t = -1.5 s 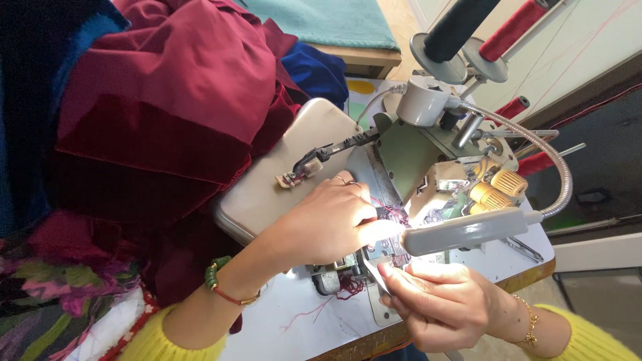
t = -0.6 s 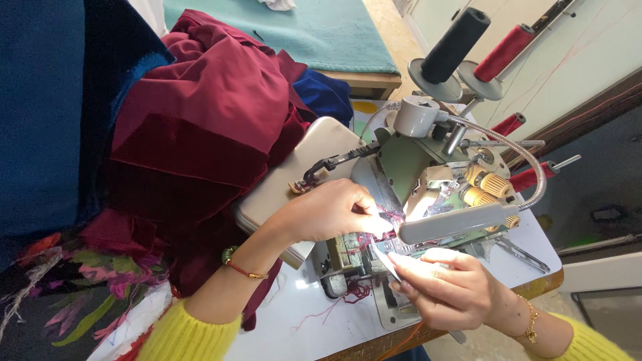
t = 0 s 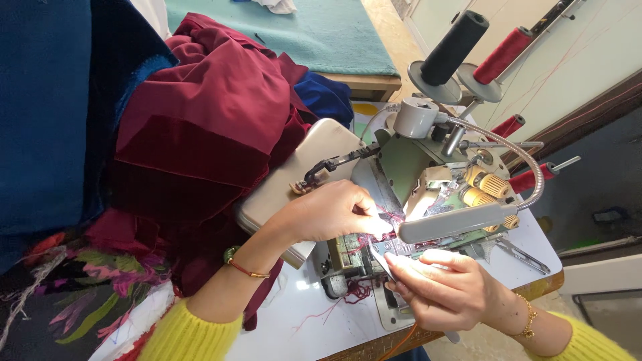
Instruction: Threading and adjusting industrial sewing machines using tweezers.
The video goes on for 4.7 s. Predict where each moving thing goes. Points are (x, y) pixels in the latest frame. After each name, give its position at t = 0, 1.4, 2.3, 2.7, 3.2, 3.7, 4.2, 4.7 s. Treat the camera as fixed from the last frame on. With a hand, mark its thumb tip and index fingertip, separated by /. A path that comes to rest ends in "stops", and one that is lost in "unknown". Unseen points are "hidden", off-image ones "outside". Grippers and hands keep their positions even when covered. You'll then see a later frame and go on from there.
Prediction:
metal tweezers with orange cord: (387, 269) (399, 273) (399, 267) (398, 265) (408, 274) (454, 292) (441, 321) (358, 329)
left hand: (382, 227)/(346, 213) (375, 210)/(374, 213) (380, 216)/(359, 214) (385, 219)/(363, 216) (384, 218)/(362, 217) (369, 220)/(357, 216) (377, 215)/(379, 227) (358, 216)/(351, 222)
right hand: (393, 289)/(423, 302) (398, 291)/(417, 298) (398, 285)/(405, 277) (401, 289)/(403, 278) (416, 279)/(406, 271) (432, 273)/(442, 278) (427, 331)/(438, 318) (354, 354)/(350, 344)

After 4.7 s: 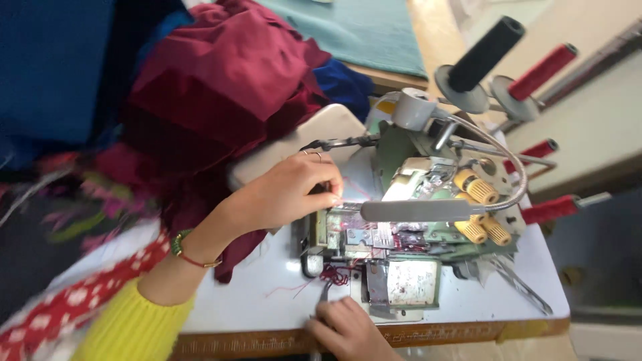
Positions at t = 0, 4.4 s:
right hand: (311, 330)/(310, 321) outside

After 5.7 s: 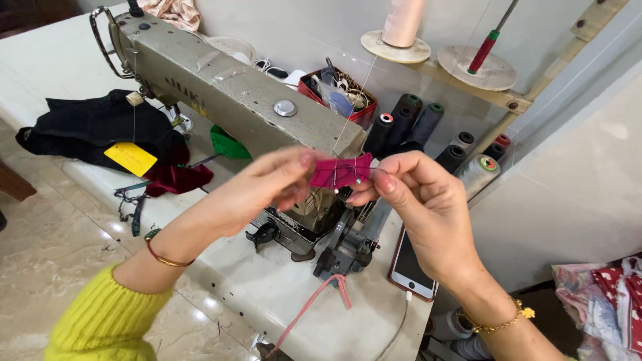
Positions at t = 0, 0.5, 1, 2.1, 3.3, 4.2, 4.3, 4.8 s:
magenta fabric scrap with pins: (342, 171) (338, 178) (217, 61) hidden (202, 63) (216, 69) (218, 69) (214, 64)
needle with short dark thread loop: (373, 169) (388, 212) (411, 250) (351, 309) hidden hidden hidden hidden
needle with long black thread: hidden hidden hidden hidden (208, 70) (218, 77) (221, 77) hidden
left hand: (311, 160)/(335, 169) (323, 168)/(326, 181) (202, 54)/(213, 65) (178, 286)/(174, 297) (183, 47)/(179, 54) (205, 48)/(204, 64) (207, 50)/(203, 66) (217, 59)/(199, 57)
right hand: (381, 178)/(378, 178) (400, 220)/(396, 218) (449, 250)/(441, 257) (358, 313)/(359, 311) (312, 174)/(298, 148) (238, 76)/(236, 76) (240, 79)/(240, 77) (241, 71)/(242, 70)

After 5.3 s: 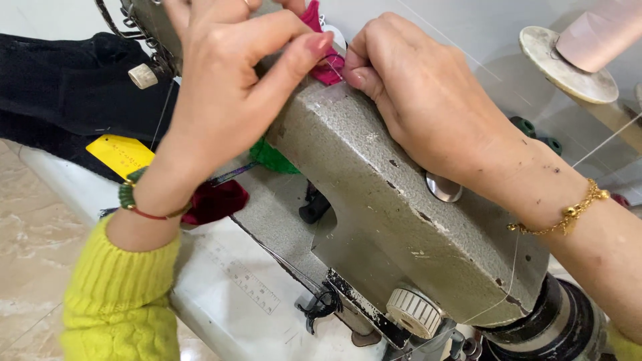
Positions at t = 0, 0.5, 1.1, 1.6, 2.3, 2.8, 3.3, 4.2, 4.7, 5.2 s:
magenta fabric scrap with pins: (325, 58) (331, 57) (321, 55) (319, 52) (320, 56) (342, 48) (332, 67) (321, 62) (329, 56) (331, 61)
left hand: (325, 36)/(318, 54) (322, 79)/(329, 79) (284, 59)/(276, 34) (289, 48)/(279, 37) (283, 46)/(278, 25) (293, 50)/(281, 37) (301, 35)/(287, 51) (296, 19)/(282, 45) (297, 20)/(285, 43) (316, 30)/(336, 39)
right hand: (361, 73)/(364, 73) (352, 67)/(364, 72) (348, 67)/(318, 42) (337, 70)/(331, 73) (332, 33)/(325, 31) (353, 24)/(354, 51) (332, 42)/(350, 48) (306, 83)/(312, 69) (317, 57)/(318, 61) (378, 66)/(364, 47)

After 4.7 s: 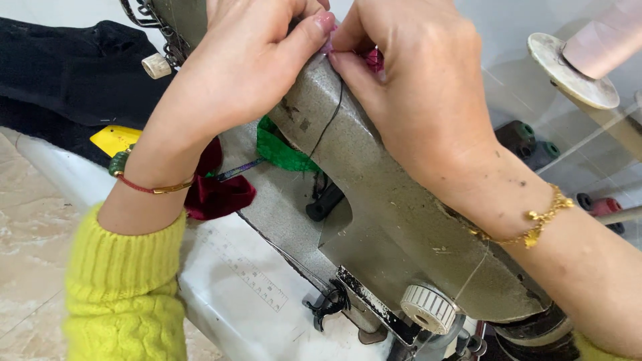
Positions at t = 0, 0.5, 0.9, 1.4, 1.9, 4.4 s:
magenta fabric scrap with pins: (356, 55) (364, 60) (361, 70) (365, 75) (367, 73) hidden
needle with long black thread: (351, 62) (351, 62) (362, 68) (374, 74) (376, 72) hidden
left hand: (324, 18)/(310, 40) (354, 27)/(368, 37) (350, 38)/(351, 69) (361, 73)/(378, 69) (370, 79)/(374, 65) (374, 331)/(368, 316)
right hand: (346, 56)/(349, 59) (405, 67)/(391, 48) (395, 74)/(383, 56) (387, 66)/(389, 69) (391, 60)/(394, 64) outside

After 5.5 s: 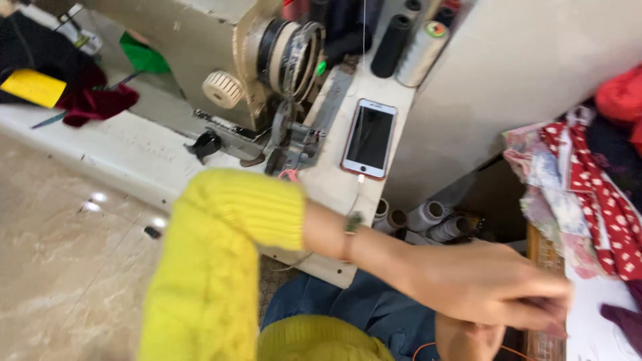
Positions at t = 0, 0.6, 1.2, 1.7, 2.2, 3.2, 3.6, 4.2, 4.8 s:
left hand: (553, 327)/(535, 316) outside outside outside outside outside outside outside outside
right hand: (510, 320)/(537, 319) outside outside outside outside outside outside outside outside

